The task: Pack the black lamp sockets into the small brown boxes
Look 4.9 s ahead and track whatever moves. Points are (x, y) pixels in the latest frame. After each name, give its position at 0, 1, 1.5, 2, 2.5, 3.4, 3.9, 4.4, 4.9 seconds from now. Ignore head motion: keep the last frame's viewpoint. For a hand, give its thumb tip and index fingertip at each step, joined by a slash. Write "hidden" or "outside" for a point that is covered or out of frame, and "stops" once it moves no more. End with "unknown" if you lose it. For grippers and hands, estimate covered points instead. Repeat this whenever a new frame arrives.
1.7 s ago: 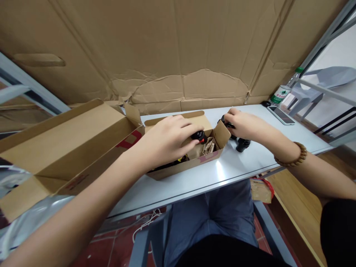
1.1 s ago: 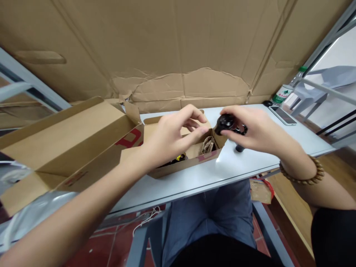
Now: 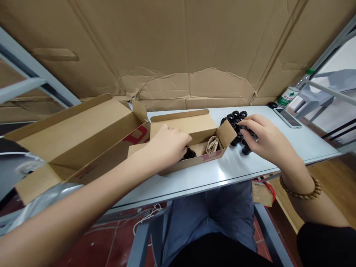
pair of black lamp sockets: (189, 153) (279, 104) (260, 128) (260, 127) (260, 131) stops
pair of black lamp sockets: hidden (172, 158) (172, 158) (172, 158) (172, 158) (174, 150) (187, 127) (261, 110) (256, 116)
pair of black lamp sockets: hidden hidden (158, 159) (159, 158) (160, 158) (158, 158) (156, 159) (162, 157) (165, 155)
left hand: (181, 145)/(180, 151) (185, 125)/(193, 116) (156, 150)/(164, 155) unknown
right hand: (241, 131)/(233, 128) (272, 97)/(277, 96) (255, 119)/(259, 123) (259, 121)/(257, 121) (248, 114)/(245, 109) (168, 160)/(166, 155) (183, 131)/(180, 124) (257, 109)/(260, 106) (250, 108)/(250, 112)

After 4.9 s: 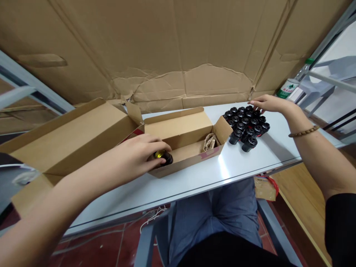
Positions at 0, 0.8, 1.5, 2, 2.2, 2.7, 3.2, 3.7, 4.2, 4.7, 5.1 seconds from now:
small brown cardboard box: (183, 142) (180, 143) (188, 137) (193, 134) (191, 135) (184, 133) (177, 135) (179, 135) (178, 134) (179, 135) (182, 136)
pair of black lamp sockets: (164, 157) (254, 109) (260, 114) (264, 116) (264, 116) (264, 116) (264, 116) (264, 116) (264, 116) (264, 116) hidden
left hand: (164, 157)/(169, 156) (201, 167)/(200, 153) (181, 152)/(190, 155) (188, 132)/(186, 132) (172, 120)/(172, 121) (166, 126)/(169, 118) (152, 113)/(160, 118) (149, 116)/(160, 122) (149, 117)/(159, 122) (148, 114)/(156, 119) (155, 117)/(158, 120)
right hand: (249, 104)/(250, 108) (249, 117)/(247, 99) unknown

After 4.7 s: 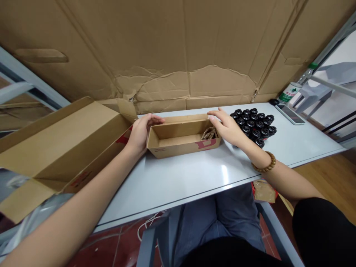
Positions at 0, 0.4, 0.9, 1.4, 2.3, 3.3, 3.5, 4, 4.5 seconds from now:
small brown cardboard box: (184, 136) (187, 137) (188, 135) (193, 138) stops
black lamp socket with red button: (234, 116) (231, 116) (230, 109) (190, 117) (194, 123) (194, 127) (195, 128) (192, 136) (185, 143)
left hand: (153, 114)/(161, 120) (160, 118)/(163, 120) (163, 116)/(165, 120) (171, 124)/(171, 124) (174, 125)/(170, 123) (174, 126)/(176, 126) (174, 126)/(176, 126) (173, 127)/(176, 126) (170, 126)/(173, 125)
right hand: (210, 117)/(205, 117) (235, 119)/(229, 118) (231, 114)/(230, 106) (188, 123)/(188, 115) (193, 131)/(187, 121) (192, 134)/(187, 127) (194, 134)/(190, 130) (194, 141)/(182, 133) (185, 147)/(178, 137)

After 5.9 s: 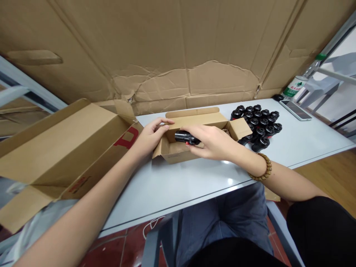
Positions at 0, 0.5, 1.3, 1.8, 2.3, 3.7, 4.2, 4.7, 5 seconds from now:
black lamp socket with red button: (187, 137) (187, 136) (188, 138) (187, 137) (188, 137) (169, 138) stops
right hand: (187, 143)/(175, 131) (186, 144)/(176, 131) (188, 144)/(179, 134) (188, 144)/(175, 131) (188, 143)/(177, 132) (175, 139)/(162, 123) (227, 100)/(224, 99) (188, 135)/(188, 133) (170, 146)/(173, 141)

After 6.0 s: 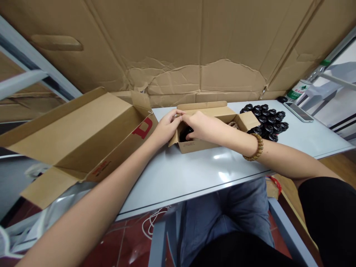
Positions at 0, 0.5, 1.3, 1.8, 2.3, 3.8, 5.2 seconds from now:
black lamp socket with red button: hidden hidden hidden hidden (237, 109) (208, 127) (209, 126)
left hand: (183, 117)/(186, 116) (181, 118)/(185, 117) (190, 127)/(191, 119) stops
right hand: (190, 134)/(184, 126) (188, 127)/(180, 128) (237, 116)/(236, 112) (244, 115)/(242, 114) (234, 113)/(237, 112) (209, 133)/(201, 129) (210, 131)/(202, 126)

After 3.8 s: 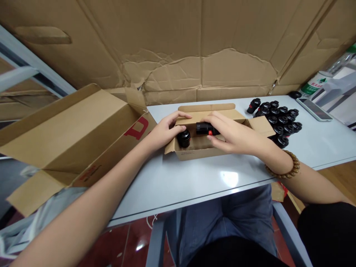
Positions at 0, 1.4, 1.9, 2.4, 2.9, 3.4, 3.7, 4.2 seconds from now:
right hand: (209, 136)/(199, 130) (209, 134)/(201, 128) (210, 134)/(203, 129) (211, 135)/(199, 126) (209, 135)/(202, 130) (211, 139)/(202, 133) stops

